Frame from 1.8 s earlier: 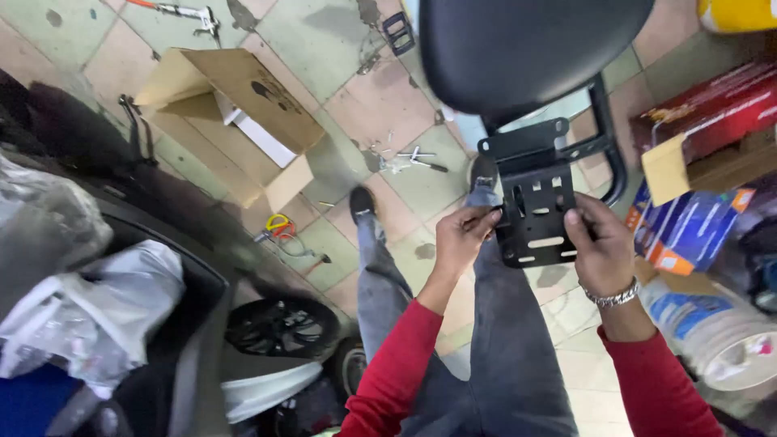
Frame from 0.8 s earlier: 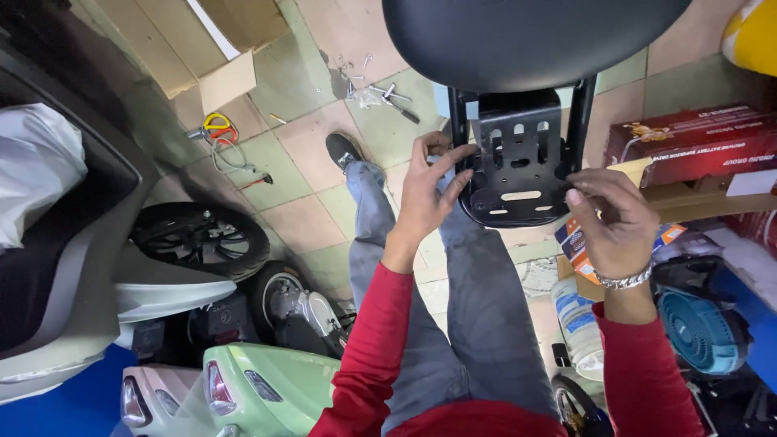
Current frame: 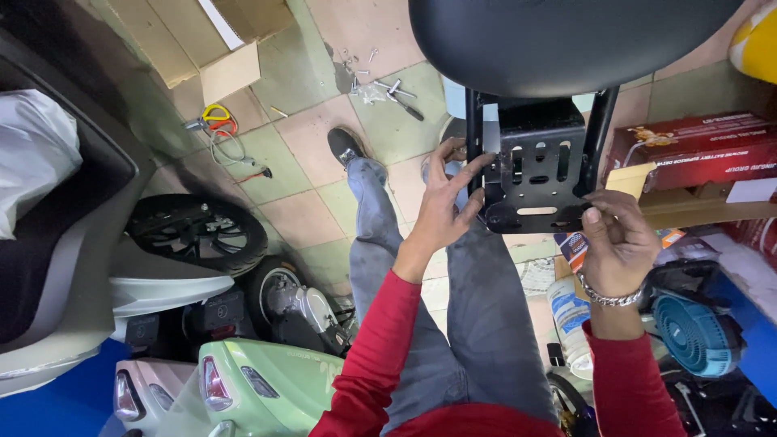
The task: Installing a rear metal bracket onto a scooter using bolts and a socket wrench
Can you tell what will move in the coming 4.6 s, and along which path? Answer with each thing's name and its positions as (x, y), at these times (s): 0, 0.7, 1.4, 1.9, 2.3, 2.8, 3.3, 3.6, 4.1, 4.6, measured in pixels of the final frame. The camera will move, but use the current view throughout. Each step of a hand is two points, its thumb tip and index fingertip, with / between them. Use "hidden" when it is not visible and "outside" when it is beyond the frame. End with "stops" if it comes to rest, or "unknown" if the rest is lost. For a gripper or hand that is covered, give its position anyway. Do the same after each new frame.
small silver bolt: hidden hidden hidden hidden hidden hidden (340, 72) (343, 91) (353, 166) (495, 98)
small silver bolt: hidden hidden hidden hidden hidden hidden (347, 67) (358, 94) (397, 196) (544, 190)
left hand: (480, 189)/(490, 157) (480, 185)/(492, 154) (487, 190)/(491, 156) (483, 191)/(483, 153) (408, 185)/(400, 166) (344, 103)/(339, 94) (342, 74)/(340, 71) (328, 89)/(327, 84) (358, 174)/(351, 164) (497, 103)/(493, 91)
right hand: (586, 209)/(594, 207) (587, 211)/(593, 207) (588, 209)/(592, 209) (585, 214)/(589, 209) (412, 270)/(415, 256) (370, 95)/(368, 88) (356, 68)/(351, 59) (339, 84)/(345, 79) (397, 195)/(397, 185) (551, 188)/(556, 183)

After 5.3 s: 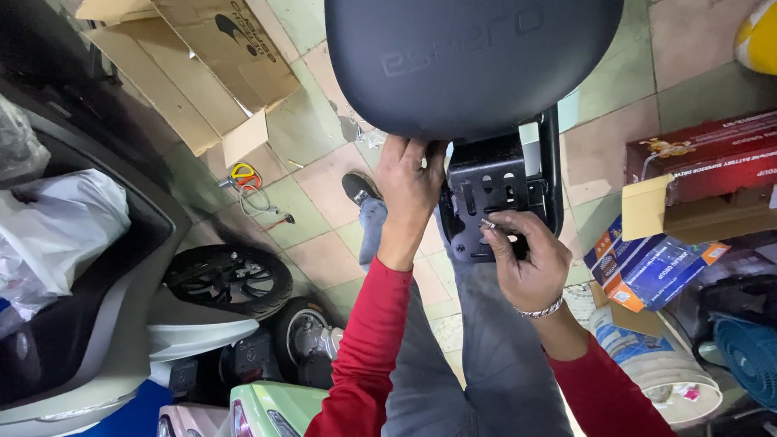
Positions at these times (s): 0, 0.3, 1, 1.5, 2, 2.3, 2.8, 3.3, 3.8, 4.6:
small silver bolt: (488, 225) (483, 222) (474, 209) hidden hidden hidden hidden hidden hidden hidden
left hand: (440, 134)/(434, 128) (439, 135)/(433, 129) (437, 139)/(439, 134) (433, 144)/(440, 141) (436, 146)/(430, 145) (430, 145)/(430, 146) (431, 152)/(424, 146) (441, 141)/(423, 139) (432, 142)/(432, 144) (442, 142)/(430, 138)
right hand: (485, 223)/(494, 219) (483, 220)/(490, 216) (472, 209)/(479, 206) (488, 208)/(492, 203) (537, 115)/(543, 113) (540, 114)/(535, 113) (530, 115)/(540, 113) (519, 106)/(535, 100) (535, 116)/(538, 119) (520, 115)/(536, 107)

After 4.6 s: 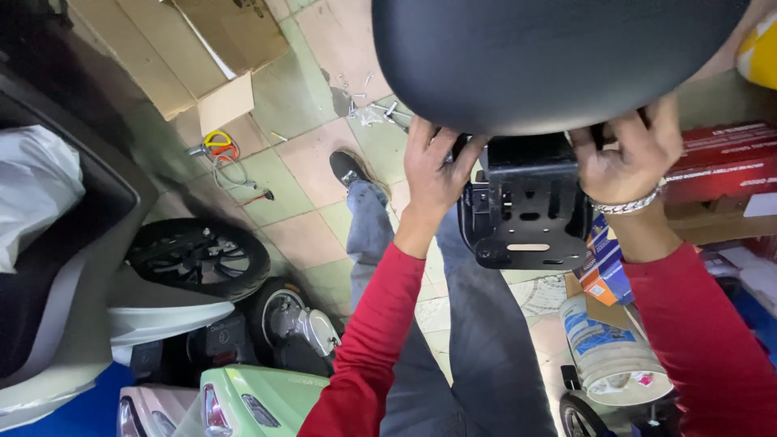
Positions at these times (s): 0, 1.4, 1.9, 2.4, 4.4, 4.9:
left hand: (480, 131)/(467, 125) (484, 137)/(465, 108) (471, 134)/(472, 129) (469, 130)/(469, 125) (343, 158)/(340, 155) (336, 120)/(334, 116)
right hand: (576, 109)/(595, 101) (563, 120)/(615, 66) (613, 113)/(596, 103) (574, 97)/(603, 89) unknown

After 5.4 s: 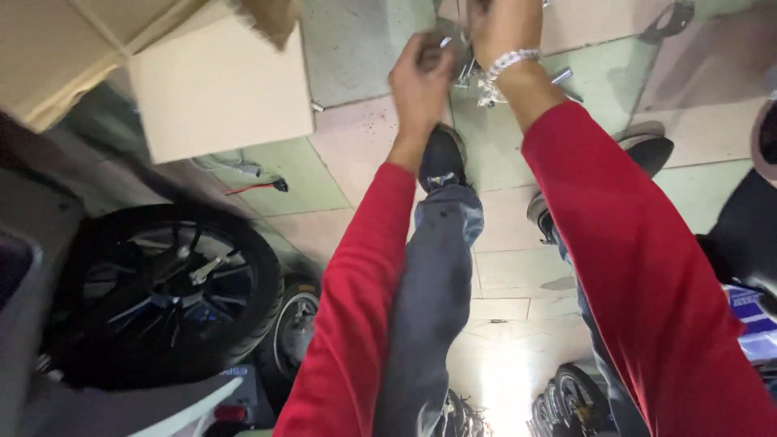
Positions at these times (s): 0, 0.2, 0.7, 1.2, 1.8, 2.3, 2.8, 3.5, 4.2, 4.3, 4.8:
small silver bolt: (446, 41) (490, 115) outside hidden hidden hidden hidden hidden hidden hidden hidden
small silver bolt: hidden (503, 84) outside hidden hidden hidden hidden hidden hidden hidden hidden
left hand: (453, 47)/(448, 37) (431, 116)/(434, 112) outside unknown

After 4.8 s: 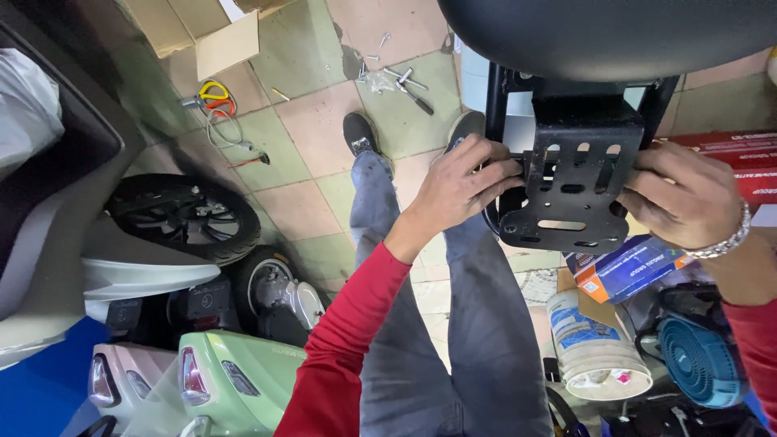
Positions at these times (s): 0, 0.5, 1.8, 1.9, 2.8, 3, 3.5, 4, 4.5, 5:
ratchet wrench with extension: (413, 96) (413, 96) (413, 96) (413, 96) (413, 96) (413, 96) (413, 96) (413, 96) (412, 98) (391, 225)
chrome deep socket: (404, 75) (404, 75) (404, 75) (404, 75) (404, 75) (404, 75) (404, 75) (404, 75) (404, 75) (328, 192)
left hand: (520, 179)/(517, 167) (496, 171)/(524, 169) (500, 180)/(505, 161) (500, 203)/(489, 181) (536, 227)/(529, 216) (535, 229)/(529, 218) (460, 198)/(461, 198) (398, 123)/(397, 115) (407, 86)/(408, 85) (342, 202)/(340, 201)
right hand: (619, 186)/(624, 180) (622, 189)/(627, 186) (618, 188)/(618, 193) (618, 187)/(622, 194) (614, 175)/(636, 184) (619, 181)/(628, 185) (626, 186)/(644, 186) (460, 218)/(470, 218) (411, 103)/(417, 103) (403, 225)/(394, 233)

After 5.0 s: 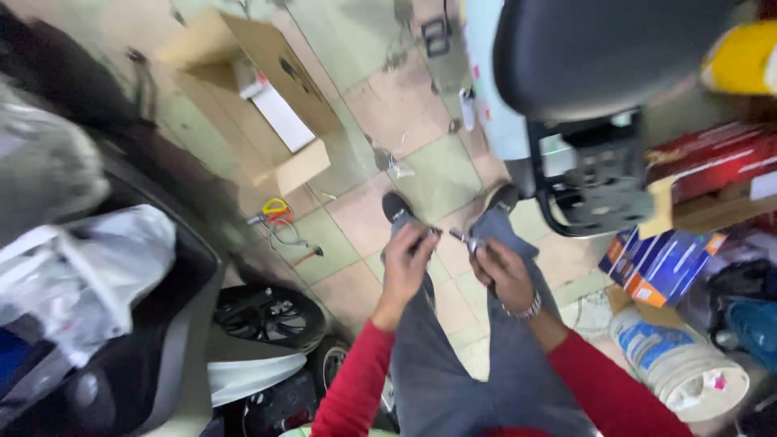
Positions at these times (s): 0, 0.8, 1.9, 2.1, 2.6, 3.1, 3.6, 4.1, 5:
ratchet wrench with extension: (476, 249) outside outside outside outside outside (756, 201) (730, 193) (715, 164)
chrome deep socket: (431, 233) outside outside outside outside outside (689, 183) (684, 183) hidden
left hand: (439, 239)/(436, 240) outside outside outside outside outside (621, 277)/(613, 268) (616, 283)/(606, 273) (669, 223)/(653, 203)
right hand: (480, 251)/(474, 260) outside outside outside outside outside (728, 201)/(726, 191) (718, 193)/(723, 187) (648, 215)/(639, 204)

